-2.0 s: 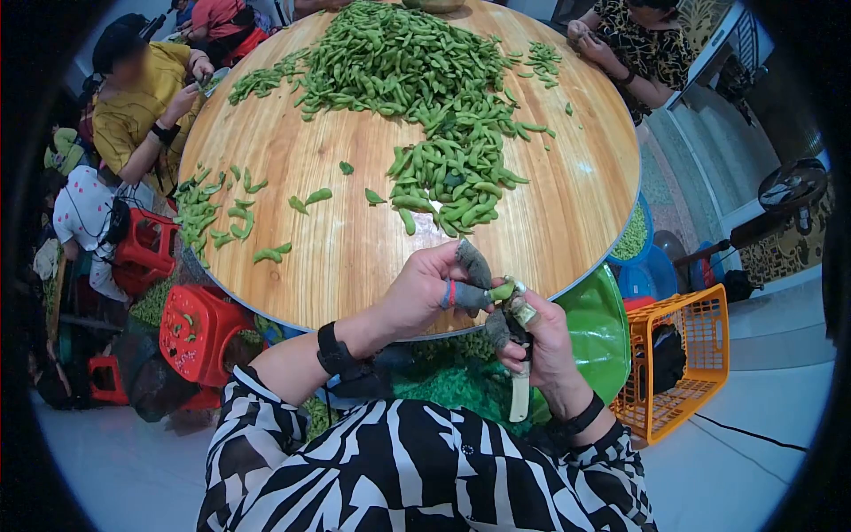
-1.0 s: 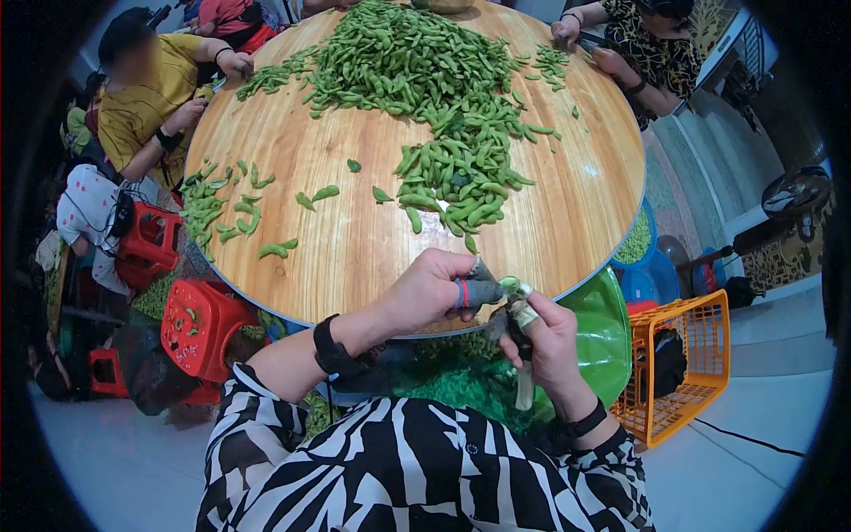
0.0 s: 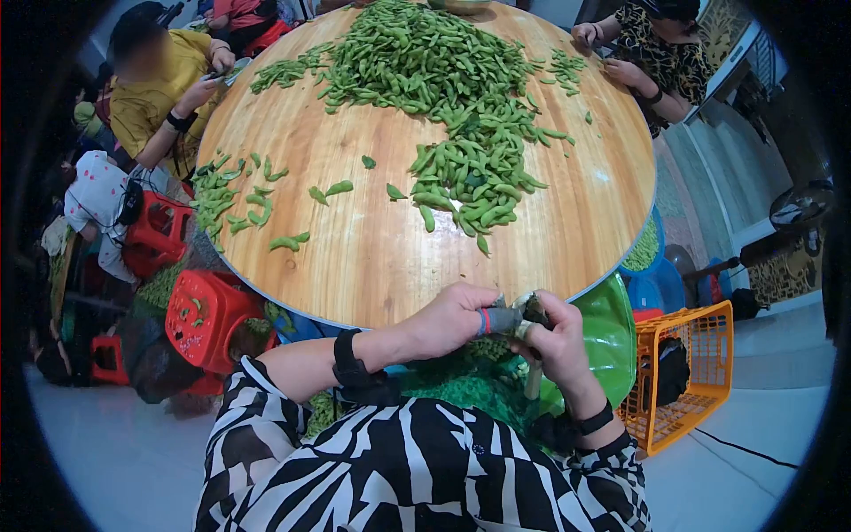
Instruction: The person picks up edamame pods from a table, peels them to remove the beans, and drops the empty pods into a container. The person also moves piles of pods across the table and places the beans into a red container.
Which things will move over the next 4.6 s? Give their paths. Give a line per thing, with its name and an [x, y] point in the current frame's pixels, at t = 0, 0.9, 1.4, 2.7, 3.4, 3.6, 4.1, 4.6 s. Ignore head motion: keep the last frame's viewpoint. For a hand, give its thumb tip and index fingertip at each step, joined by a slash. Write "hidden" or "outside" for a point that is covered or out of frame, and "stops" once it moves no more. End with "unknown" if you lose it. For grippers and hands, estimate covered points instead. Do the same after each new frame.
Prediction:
small knife with pale handle: [536, 362] [536, 369] [528, 365] [531, 379] [535, 309] [531, 316] [520, 332] [534, 360]
green edamame pod: [516, 319] [311, 218] stops
green edamame pod: [427, 217] [484, 258] [519, 285] [509, 299] [518, 293] [510, 304] [407, 256] [322, 218]
left hand: [514, 319]/[506, 329] [433, 218]/[438, 211] [505, 287]/[513, 277] [478, 308]/[490, 296] [503, 289]/[505, 300] [496, 300]/[502, 309] [372, 235]/[381, 225] [438, 209]/[437, 200]
right hand: [520, 328]/[518, 321] [533, 320]/[511, 295] [537, 304]/[517, 273] [528, 310]/[502, 287] [508, 308]/[519, 294] [508, 322]/[516, 306] [501, 340]/[502, 329] [527, 311]/[507, 289]

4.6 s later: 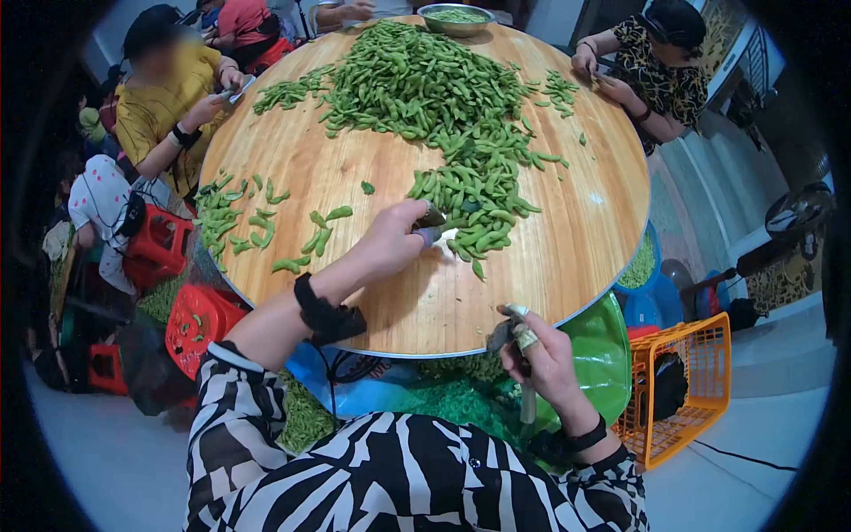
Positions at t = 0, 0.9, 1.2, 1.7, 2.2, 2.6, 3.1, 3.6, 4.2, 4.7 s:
small knife with pale handle: [527, 380] [522, 390] [524, 390] [523, 398] [520, 396] [532, 334] [522, 344] [515, 347] [524, 343] [529, 350]
long green edamame pod: [440, 226] [518, 305] [518, 308] [509, 311] [510, 307] [507, 312] [499, 334] [493, 338] [499, 339] [498, 349]
left hand: [434, 235]/[434, 226] [496, 310]/[505, 300] [492, 309]/[503, 302] [490, 321]/[486, 308] [485, 324]/[479, 317] [485, 330]/[491, 323] [479, 348]/[476, 341] [478, 354]/[470, 346] [485, 357]/[481, 349] [481, 358]/[478, 354]
right hand: [520, 333]/[500, 312] [527, 328]/[507, 296] [527, 324]/[504, 302] [526, 321]/[502, 304] [520, 323]/[498, 303] [508, 328]/[531, 294] [504, 347]/[515, 315] [502, 348]/[507, 322] [511, 345]/[512, 324] [518, 353]/[523, 343]

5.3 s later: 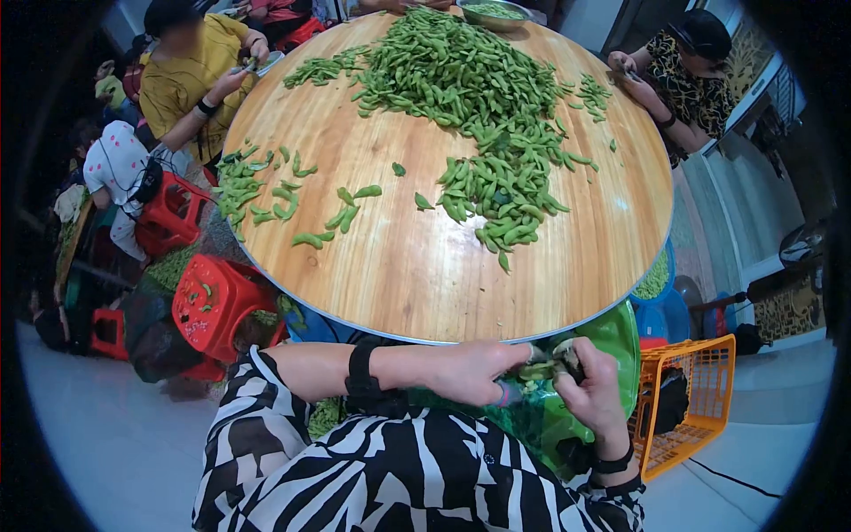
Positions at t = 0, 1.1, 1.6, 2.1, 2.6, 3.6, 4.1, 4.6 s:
small knife with pale handle: [572, 368] [565, 391] [560, 386] [544, 383] [538, 384] [546, 392] [540, 385] [555, 330]
long green edamame pod: [537, 370] hidden [363, 214] stops
green edamame pod: [453, 209] [453, 209] [454, 208] [525, 294] [533, 298] [534, 308] [538, 305] [531, 316]
left hand: [510, 389]/[527, 372] [401, 214]/[407, 212] [450, 216]/[446, 201] [519, 294]/[520, 266] [524, 305]/[528, 272] [519, 316]/[528, 295] [528, 308]/[527, 303] [520, 320]/[526, 316]
right hand: [560, 374]/[568, 363] [571, 348]/[553, 339] [560, 349]/[543, 326] [554, 322]/[534, 290] [558, 316]/[531, 289] [553, 320]/[531, 295] [546, 327]/[530, 299] [540, 324]/[543, 308]

